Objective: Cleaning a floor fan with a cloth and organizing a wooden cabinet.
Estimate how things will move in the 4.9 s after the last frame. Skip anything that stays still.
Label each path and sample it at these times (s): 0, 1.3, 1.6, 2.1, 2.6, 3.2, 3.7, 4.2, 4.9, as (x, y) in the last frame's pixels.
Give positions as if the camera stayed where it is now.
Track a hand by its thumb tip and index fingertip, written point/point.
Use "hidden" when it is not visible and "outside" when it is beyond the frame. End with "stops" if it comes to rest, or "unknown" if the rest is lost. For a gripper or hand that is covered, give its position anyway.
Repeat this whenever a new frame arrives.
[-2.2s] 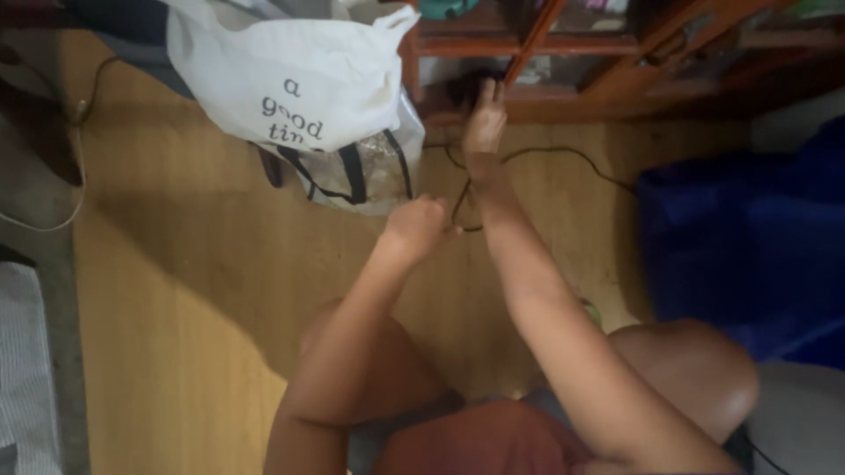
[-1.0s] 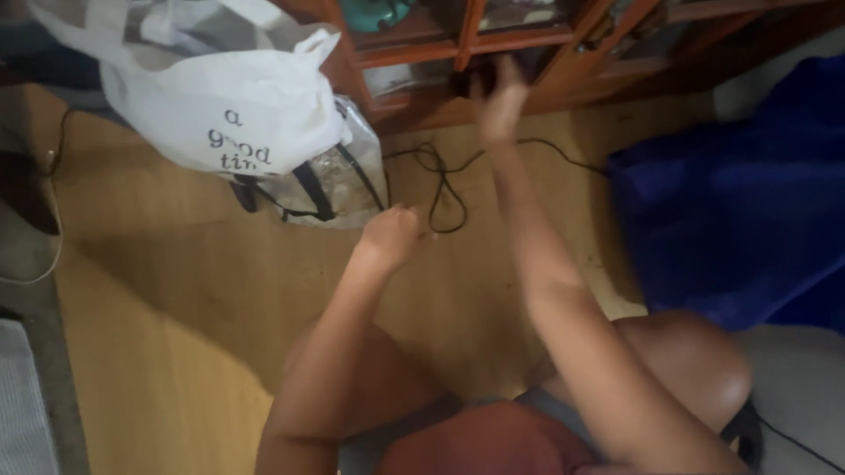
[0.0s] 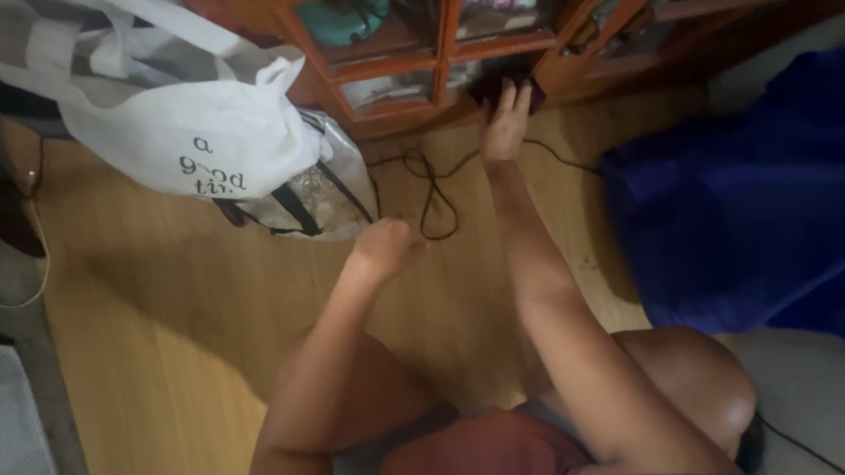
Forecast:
dark maroon cloth: (506, 90) (491, 97) (468, 97) (492, 98) (415, 110) (382, 119) (490, 140) outside outside
left hand: (426, 245)/(405, 236) (410, 262)/(390, 233) (416, 263)/(396, 232) (412, 259)/(391, 238) (410, 262)/(388, 242) (409, 254)/(390, 241) (421, 238)/(403, 226) (463, 254)/(456, 237) (521, 241)/(516, 213)
right hand: (494, 95)/(510, 75) (477, 114)/(474, 97) (467, 113)/(458, 95) (480, 119)/(476, 102) (413, 127)/(411, 114) (393, 142)/(382, 123) (508, 135)/(503, 108) outside outside

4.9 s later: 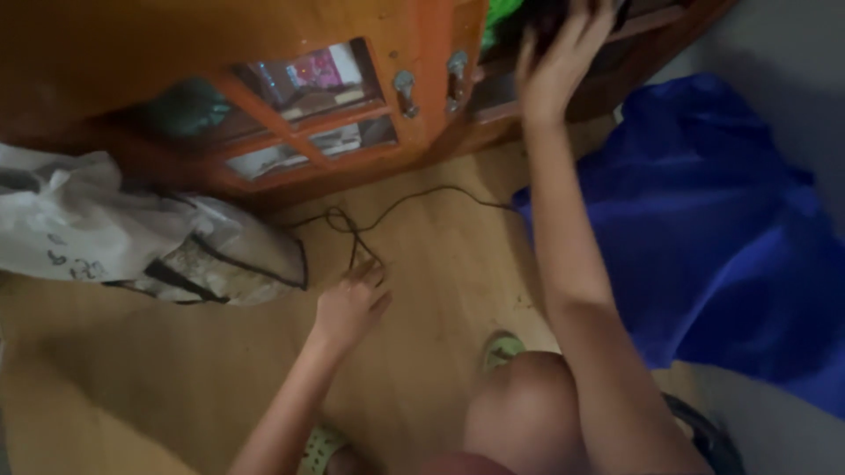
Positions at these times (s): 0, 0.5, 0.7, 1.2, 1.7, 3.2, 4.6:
dark maroon cloth: (552, 17) (507, 52) (567, 28) (564, 27) (655, 11) (578, 72) (596, 57)
left hand: (389, 296)/(383, 270) (418, 325)/(412, 303) (414, 321)/(408, 298) (432, 239)/(421, 225) (489, 51)/(445, 60) (486, 46)/(461, 63) (485, 44)/(458, 66)
right hand: (544, 24)/outside (486, 96)/(492, 65) (538, 73)/(542, 45) (543, 65)/(542, 37) (637, 47)/(644, 4) (546, 80)/(568, 53) (609, 69)/(633, 41)

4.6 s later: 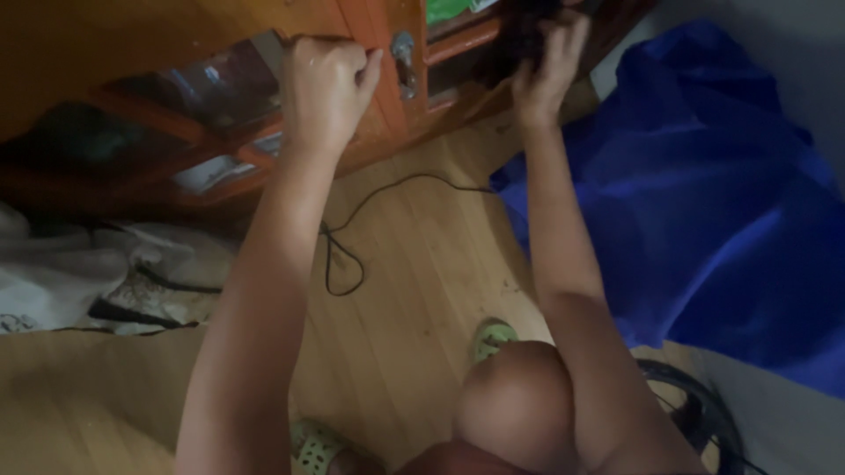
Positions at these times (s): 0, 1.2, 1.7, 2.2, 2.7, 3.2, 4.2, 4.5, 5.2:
dark maroon cloth: (523, 42) (563, 40) (548, 67) (553, 65) (510, 109) (481, 101) (434, 122) (486, 101) (453, 85)
right hand: (540, 54)/(557, 23) (584, 43)/(587, 27) (518, 98)/(530, 68) (534, 93)/(534, 83) (529, 100)/(537, 74) (493, 110)/(494, 75) (443, 133)/(436, 102) (490, 106)/(487, 79) (448, 85)/(456, 70)

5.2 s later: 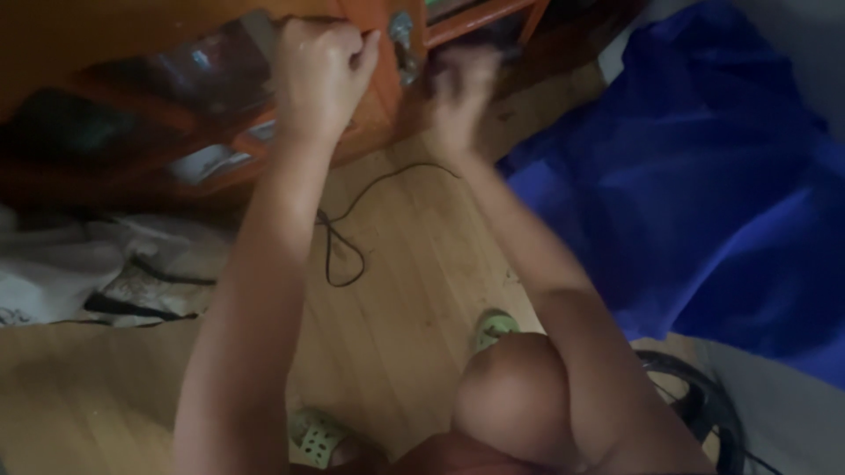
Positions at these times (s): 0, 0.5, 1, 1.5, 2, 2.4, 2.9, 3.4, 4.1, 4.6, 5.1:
dark maroon cloth: (456, 69) (447, 95) (580, 16) (584, 19) (575, 16) outside outside outside (567, 8) (531, 27) outside
left hand: (375, 32)/(349, 61) (373, 31)/(345, 65) (380, 38)/(352, 65) (382, 33)/(350, 62) (381, 33)/(349, 63) (379, 25)/(349, 55) (380, 23)/(354, 51) (379, 22)/(352, 48) (371, 29)/(349, 53) (370, 21)/(348, 44) (373, 24)/(350, 51)
right hand: (450, 70)/(459, 53) (449, 92)/(452, 78) (584, 12)/outside (607, 25)/(621, 2) (571, 15)/outside outside (568, 3)/outside outside (564, 31)/outside (503, 48)/(536, 4) outside

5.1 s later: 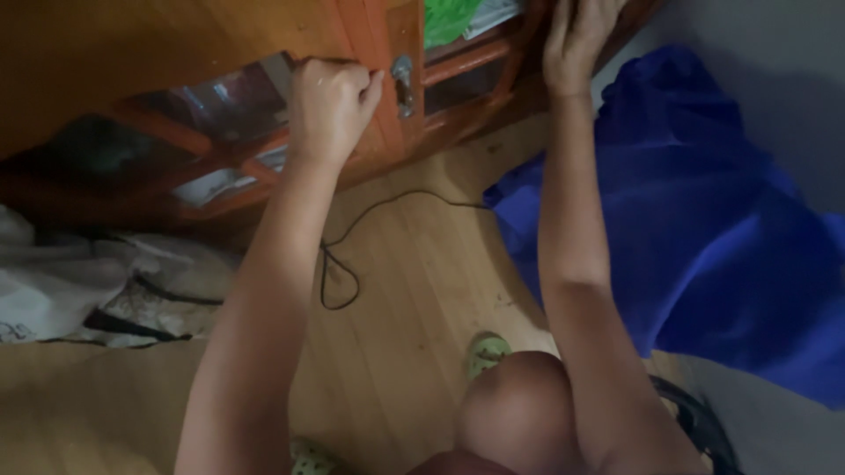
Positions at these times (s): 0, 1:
dark maroon cloth: (561, 13) (591, 19)
right hand: outside (542, 23)/outside

